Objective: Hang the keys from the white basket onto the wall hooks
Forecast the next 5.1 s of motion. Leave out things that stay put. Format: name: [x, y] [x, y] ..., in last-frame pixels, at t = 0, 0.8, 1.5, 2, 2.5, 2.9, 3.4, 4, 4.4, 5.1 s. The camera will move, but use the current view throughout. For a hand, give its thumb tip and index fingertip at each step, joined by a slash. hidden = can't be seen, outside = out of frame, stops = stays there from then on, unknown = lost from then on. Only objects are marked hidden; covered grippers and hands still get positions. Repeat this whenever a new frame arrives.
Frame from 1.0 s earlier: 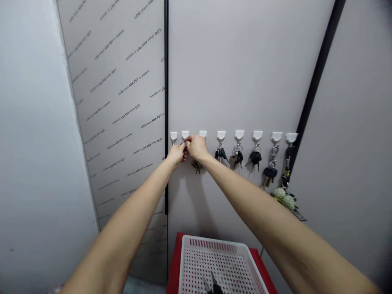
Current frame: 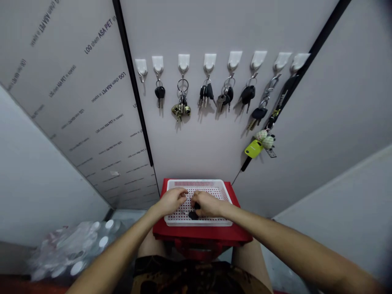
brass key bunch with round charm: [181, 108] [181, 108] [181, 108] [181, 108] [181, 108] [181, 108] [180, 103] [180, 84] [180, 161] [233, 208]
small black-headed key set: [160, 92] [160, 92] [160, 92] [160, 92] [160, 92] [160, 92] [159, 93] [150, 58] [142, 54] [132, 7]
pair of black-headed keys: [195, 212] [193, 201] [126, 67] [134, 88] [141, 89] [141, 89] [144, 90] [144, 73] [142, 77] [136, 52]
left hand: [186, 199]/[190, 192] [190, 205]/[198, 192] [143, 75]/[142, 82] [146, 88]/[146, 97] [171, 119]/[159, 97] [186, 98]/[162, 57] [159, 99]/[150, 88] [145, 54]/[145, 65] [139, 50]/[138, 56] [132, 9]/[135, 19]
right hand: [197, 210]/[192, 207] [200, 201]/[196, 204] [147, 80]/[138, 82] [147, 93]/[139, 84] [187, 122]/[193, 92] [188, 98]/[208, 46] [178, 100]/[186, 92] [177, 58]/[178, 68] [189, 152]/[188, 158] [207, 151]/[201, 143]

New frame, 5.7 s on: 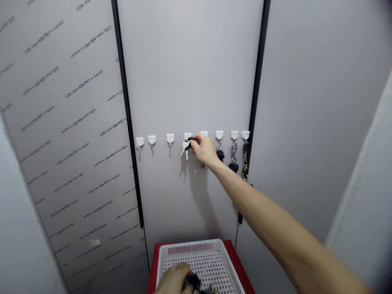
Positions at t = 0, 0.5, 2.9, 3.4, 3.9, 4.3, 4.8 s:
black lanyard keys with neon yellow tag: [246, 168] [246, 168] [253, 188] [254, 190] [226, 265] [223, 275] [213, 273]
mixed black and silver key bunch: [187, 146] [200, 261] hidden hidden hidden hidden hidden
left hand: [187, 291]/[194, 283] [181, 276]/[189, 267] unknown
right hand: [192, 141]/[188, 141] [205, 256]/[199, 259] [247, 157]/[249, 159] [252, 151]/[242, 154] [218, 240]/[217, 235] [228, 284]/[224, 269] [239, 172]/[234, 196]

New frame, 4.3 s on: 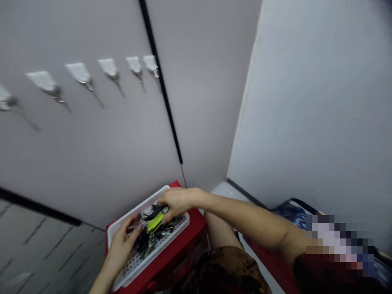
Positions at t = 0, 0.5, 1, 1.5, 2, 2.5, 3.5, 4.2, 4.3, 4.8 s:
black lanyard keys with neon yellow tag: [157, 218] [148, 223] [148, 223] [147, 218] [149, 203] [139, 153] [159, 134] [164, 129] stops
left hand: [143, 223]/[141, 216] [92, 134]/[115, 164] [133, 220]/[131, 227] [141, 224]/[143, 215] [153, 222]/[148, 203] [141, 176]/[145, 167] [163, 158]/[162, 151] [146, 229]/[148, 219] [148, 231]/[150, 220] [144, 221]/[148, 210]
right hand: [160, 222]/[161, 210] [135, 116]/[137, 148] [146, 208]/[154, 207] [154, 207]/[153, 207] [144, 185]/[144, 186] [132, 97]/[139, 106] [154, 114]/[155, 117] [165, 207]/[157, 207] [169, 218]/[157, 221] [153, 211]/[154, 213]

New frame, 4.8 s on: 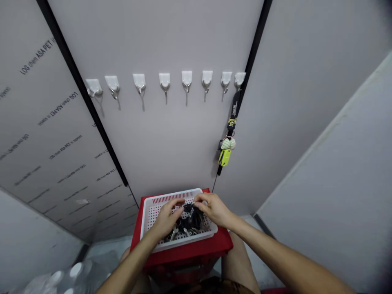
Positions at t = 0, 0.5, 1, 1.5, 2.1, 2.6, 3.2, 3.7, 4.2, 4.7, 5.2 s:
black keys on silver clip: [189, 209] [191, 188] [220, 134] [221, 108] [218, 118] stops
black and silver keys on large ring: hidden hidden hidden hidden hidden hidden hidden hidden hidden [178, 212] [180, 171]
small black-headed key set: hidden hidden hidden hidden [187, 208] [183, 207] [201, 123] [203, 106] stops
left hand: [183, 210]/[187, 202] [183, 185]/[186, 183] [212, 144]/[210, 134] [215, 136]/[217, 127] [175, 210]/[177, 202] [177, 216]/[178, 206] [202, 128]/[204, 136] [197, 116]/[203, 119] [165, 208]/[170, 207] [170, 218]/[174, 215] [182, 172]/[185, 172]
right hand: [195, 205]/[194, 207] [199, 181]/[197, 182] [221, 117]/[217, 126] [228, 91]/[226, 94] [210, 148]/[208, 138] [187, 203]/[184, 205] [208, 115]/[206, 113] [212, 93]/[209, 90] [179, 220]/[173, 216] [183, 213]/[180, 212] [182, 163]/[177, 164]

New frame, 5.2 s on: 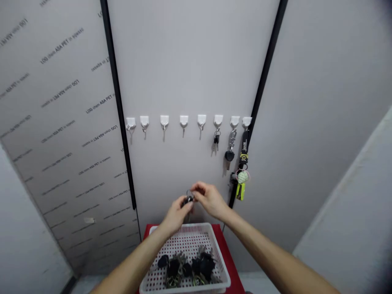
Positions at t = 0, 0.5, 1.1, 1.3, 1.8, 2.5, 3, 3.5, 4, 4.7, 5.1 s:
black and silver keys on large ring: [189, 200] [199, 134] [200, 142] stops
pair of black-headed keys: hidden hidden hidden hidden [170, 261] [180, 154] [184, 144] stops
bunch of black-headed keys: hidden hidden hidden hidden hidden [200, 265] [200, 265] [200, 265] [198, 261] [169, 212] [161, 145]
left hand: [193, 203]/[196, 203] [203, 136]/[202, 137] [173, 223]/[176, 219] [167, 245]/[171, 240] [165, 248]/[171, 242] [180, 154]/[183, 157] [182, 139]/[185, 144] [183, 253]/[185, 247] [168, 251]/[175, 244] [172, 208]/[172, 213] [157, 140]/[157, 140]
right hand: [194, 194]/[190, 194] [205, 130]/[202, 128] [183, 250]/[176, 247] [177, 271]/[171, 261] [171, 265]/[170, 268] [183, 147]/[183, 145] [187, 132]/[183, 131] [203, 270]/[196, 260] [202, 249]/[199, 254] [176, 210]/[175, 212] [163, 134]/[163, 136]

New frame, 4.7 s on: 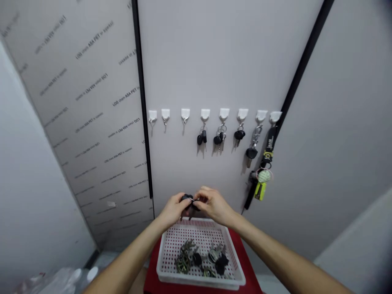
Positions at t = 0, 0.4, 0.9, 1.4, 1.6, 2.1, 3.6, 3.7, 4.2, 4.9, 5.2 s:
brass key bunch with round charm: [186, 257] [186, 257] [186, 257] [186, 257] [183, 259] [183, 235] [165, 144] stops
bunch of black-headed keys: [189, 203] [183, 137] stops
mixed black and silver key bunch: [219, 261] [219, 261] [219, 261] [219, 261] [219, 261] [219, 261] [219, 261] [219, 261] [218, 256] [192, 235] [182, 226]
left hand: [192, 200]/[191, 205] [180, 133]/[179, 133] [183, 135]/[182, 135] [177, 228]/[179, 225] [178, 234]/[182, 230] [185, 235]/[188, 224] [162, 138]/[162, 142] [162, 146]/[160, 147] [190, 229]/[191, 228] [190, 225]/[191, 229] [182, 213]/[182, 218]
right hand: [196, 202]/[195, 204] [186, 127]/[186, 129] [187, 128]/[184, 128] [193, 252]/[184, 245] [191, 256]/[180, 243] [185, 229]/[185, 232] [171, 132]/[166, 127] [177, 148]/[171, 143] [221, 258]/[211, 247] [197, 230]/[199, 229] [190, 221]/[184, 218]

